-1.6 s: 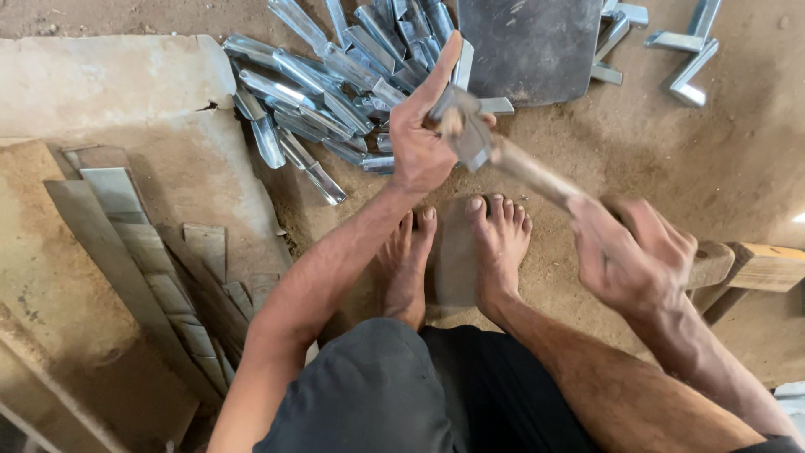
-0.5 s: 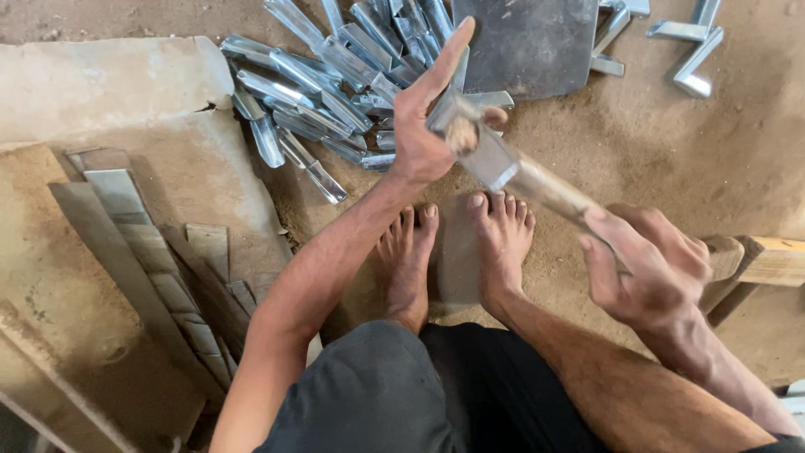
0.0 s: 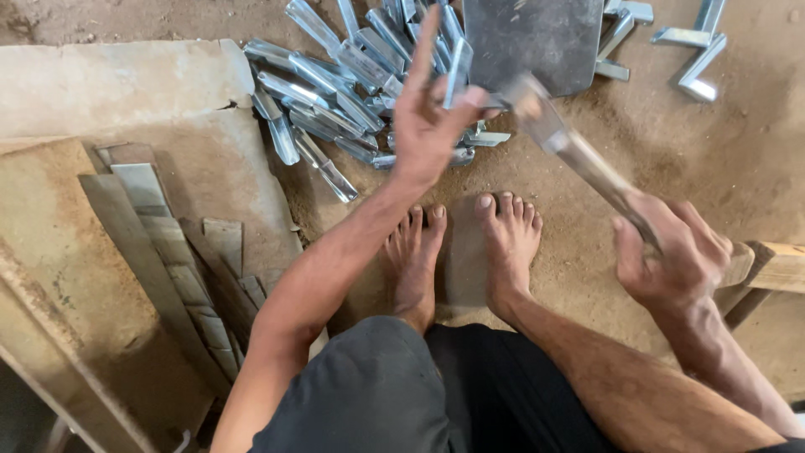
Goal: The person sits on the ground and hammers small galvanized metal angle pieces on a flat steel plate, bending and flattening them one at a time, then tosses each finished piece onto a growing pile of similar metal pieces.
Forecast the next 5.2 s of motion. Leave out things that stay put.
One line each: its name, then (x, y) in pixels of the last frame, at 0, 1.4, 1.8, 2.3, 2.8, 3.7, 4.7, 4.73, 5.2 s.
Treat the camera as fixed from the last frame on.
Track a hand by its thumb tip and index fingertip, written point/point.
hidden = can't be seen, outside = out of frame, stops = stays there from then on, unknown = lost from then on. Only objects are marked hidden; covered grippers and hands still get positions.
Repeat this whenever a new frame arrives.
steel hammer with wooden handle: (581, 157) hidden hidden hidden hidden (573, 174) (535, 136) (540, 136) (535, 143)
galvanized metal angle piece: (462, 82) (739, 85) stops
galvanized metal angle piece: hidden (505, 176) (492, 172) (488, 177) (502, 206) (475, 78) (474, 63) stops
left hand: (482, 99)/(428, 5) (480, 180)/(500, 139) (477, 125)/(496, 121) (511, 157)/(506, 153) (496, 239)/(519, 164) (484, 126)/(457, 31) (482, 111)/(473, 23) stops
right hand: (627, 214)/(641, 195) (497, 202)/(509, 171) (500, 204)/(513, 178) (486, 215)/(506, 204) (504, 230)/(496, 242) (601, 231)/(619, 199) (580, 202)/(592, 160) (583, 200)/(593, 160) (583, 196)/(592, 155)

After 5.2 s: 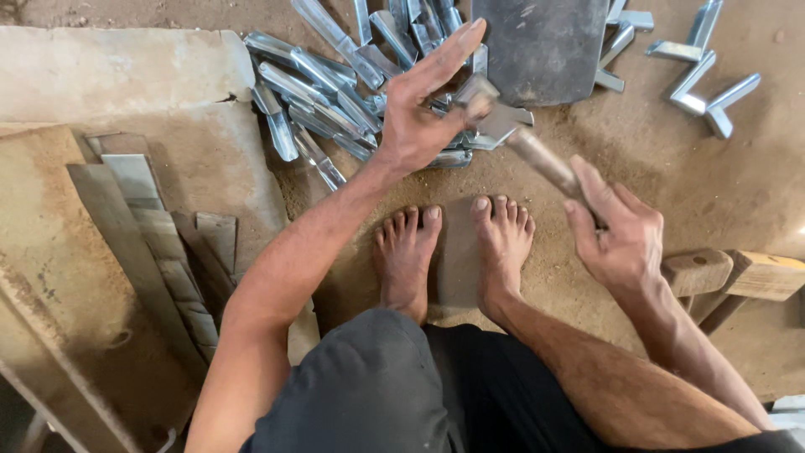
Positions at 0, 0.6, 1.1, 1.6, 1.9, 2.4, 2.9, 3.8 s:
steel hammer with wooden handle: (531, 148) (651, 141) (661, 132) (691, 135) (685, 100) (606, 53) (634, 113) (690, 160)
galvanized metal angle piece: (479, 69) (528, 6) (528, 125) (512, 40) (516, 36) (512, 42) (501, 46) (524, 24)
left hand: (479, 118)/(480, 27) (526, 99)/outside (531, 174)/(536, 90) (512, 129)/outside (502, 128)/outside (512, 134)/outside (494, 126)/outside (541, 101)/outside
right hand: (576, 202)/(586, 163) (636, 221)/(681, 194) (696, 251)/(734, 195) (703, 239)/(750, 190) (689, 208)/(723, 175) (640, 156)/(670, 122) (633, 173)/(663, 160) (677, 219)/(722, 209)

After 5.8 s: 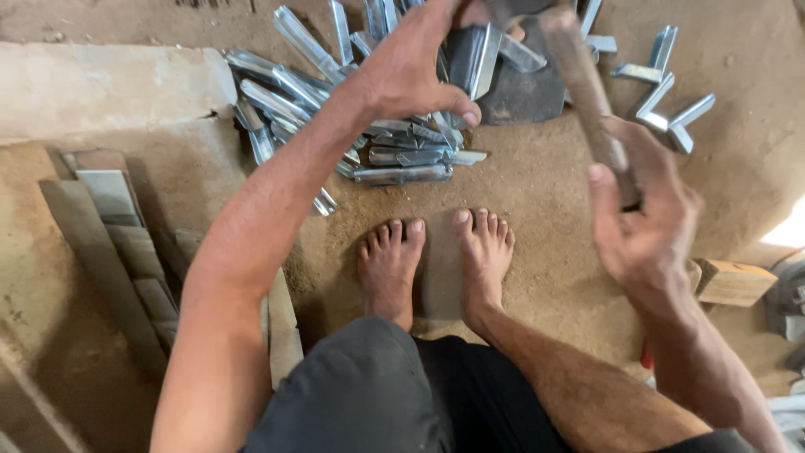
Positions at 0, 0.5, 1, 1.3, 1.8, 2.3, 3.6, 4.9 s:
steel hammer with wooden handle: (581, 82) (553, 161) (564, 176) (512, 157) (582, 165) (510, 164) (544, 247) (544, 247)
galvanized metal angle piece: hidden (457, 123) (450, 114) (445, 113) (434, 140) (451, 104) hidden hidden
right hand: (604, 177)/(626, 139) (586, 234)/(607, 209) (593, 246)/(610, 229) (564, 232)/(568, 202) (609, 233)/(627, 204) (566, 234)/(570, 210) (531, 247)/(533, 233) (524, 206)/(522, 189)

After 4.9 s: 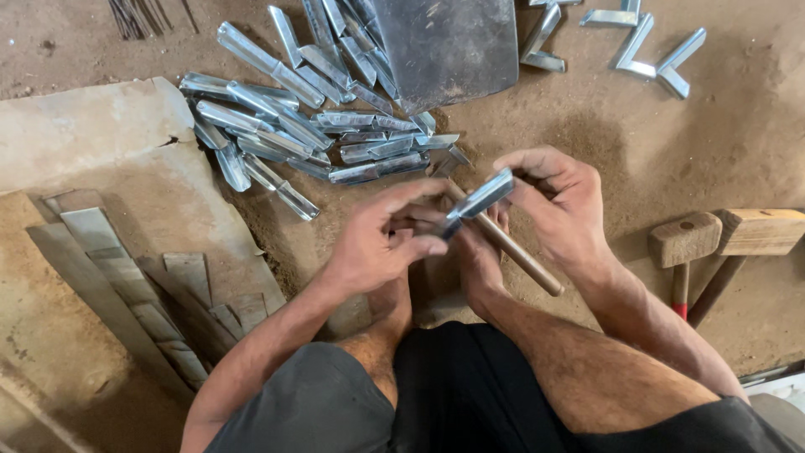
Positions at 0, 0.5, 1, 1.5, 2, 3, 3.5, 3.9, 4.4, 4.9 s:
steel hammer with wooden handle: (501, 237) (501, 237) (501, 237) (500, 207) (498, 127) (554, 204) (505, 201) (457, 199) stops
galvanized metal angle piece: (473, 206) (464, 205) (467, 189) (443, 143) (446, 143) (441, 152) (440, 163) (443, 168) (461, 184) (438, 170)
left hand: (436, 243)/(442, 185) (461, 228)/(465, 207) (458, 202)/(467, 199) (443, 137)/(454, 137) (444, 136)/(457, 133) (438, 139)/(453, 128) (437, 156)/(437, 141) (418, 137)/(438, 133) (468, 217)/(467, 144) (445, 198)/(408, 137)
right hand: (502, 182)/(498, 166) (474, 202)/(471, 186) (491, 204)/(493, 175) (537, 254)/(544, 239) (533, 196)/(551, 154) (543, 240)/(561, 233) (462, 215)/(473, 160) (460, 202)/(473, 167) (466, 203)/(469, 195) (493, 228)/(505, 193)

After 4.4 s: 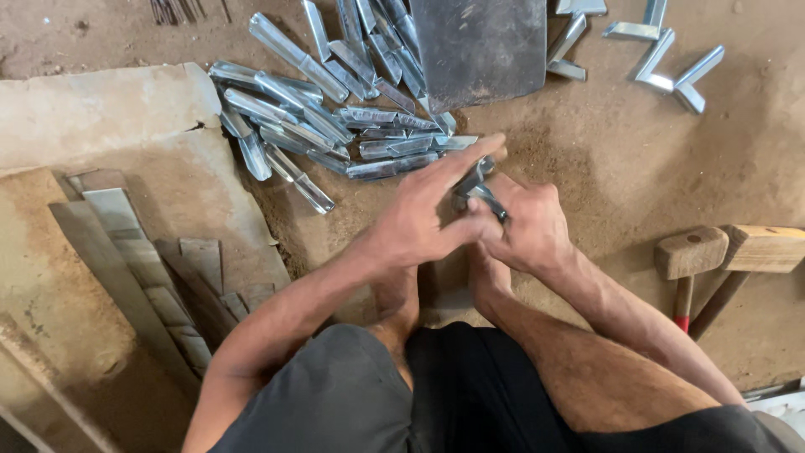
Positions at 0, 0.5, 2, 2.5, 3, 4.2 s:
steel hammer with wooden handle: (473, 201) (473, 201) (499, 144) (606, 134) (627, 115) (581, 59)
galvanized metal angle piece: (478, 186) (457, 171) (436, 69) (421, 65) (480, 31) (466, 44)
left hand: (485, 219)/(490, 146) (461, 199)/(431, 137) (439, 115)/(429, 45) (463, 97)/outside (528, 75)/outside (482, 126)/outside
right hand: (481, 206)/(483, 198) (504, 232)/(518, 198) (536, 194)/(541, 148) (593, 189)/(618, 150) (639, 208)/(675, 157) (595, 135)/(624, 88)

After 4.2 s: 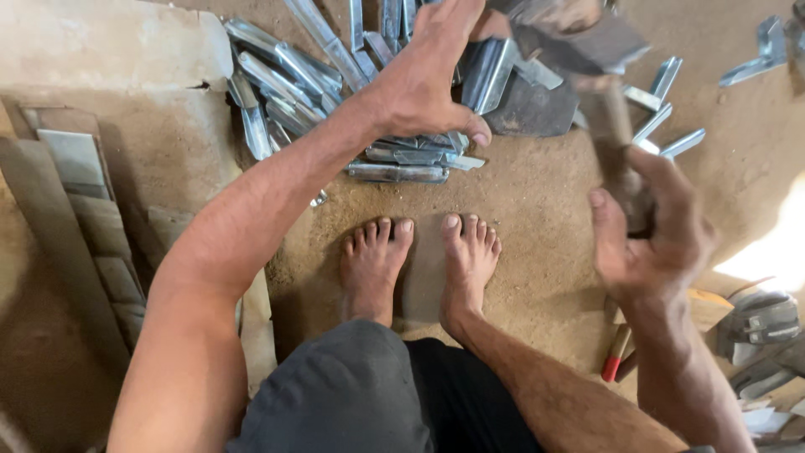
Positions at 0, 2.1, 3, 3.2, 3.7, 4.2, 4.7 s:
steel hammer with wooden handle: (604, 113) (582, 120) (582, 112) (626, 143) (519, 210) (511, 168) (578, 189)
galvanized metal angle piece: (501, 70) (493, 82) (499, 75) (434, 88) (455, 124) (451, 118) (437, 153)
left hand: (495, 151)/outside (473, 147)/(487, 42) (478, 144)/(504, 28) (470, 156)/(465, 80) (458, 150)/(456, 96) (482, 141)/(473, 58) (447, 160)/(443, 108)
right hand: (596, 184)/(634, 149) (596, 205)/(618, 169) (592, 192)/(620, 156) (605, 218)/(642, 184) (558, 262)/(573, 239) (545, 235)/(552, 203) (583, 245)/(605, 228)

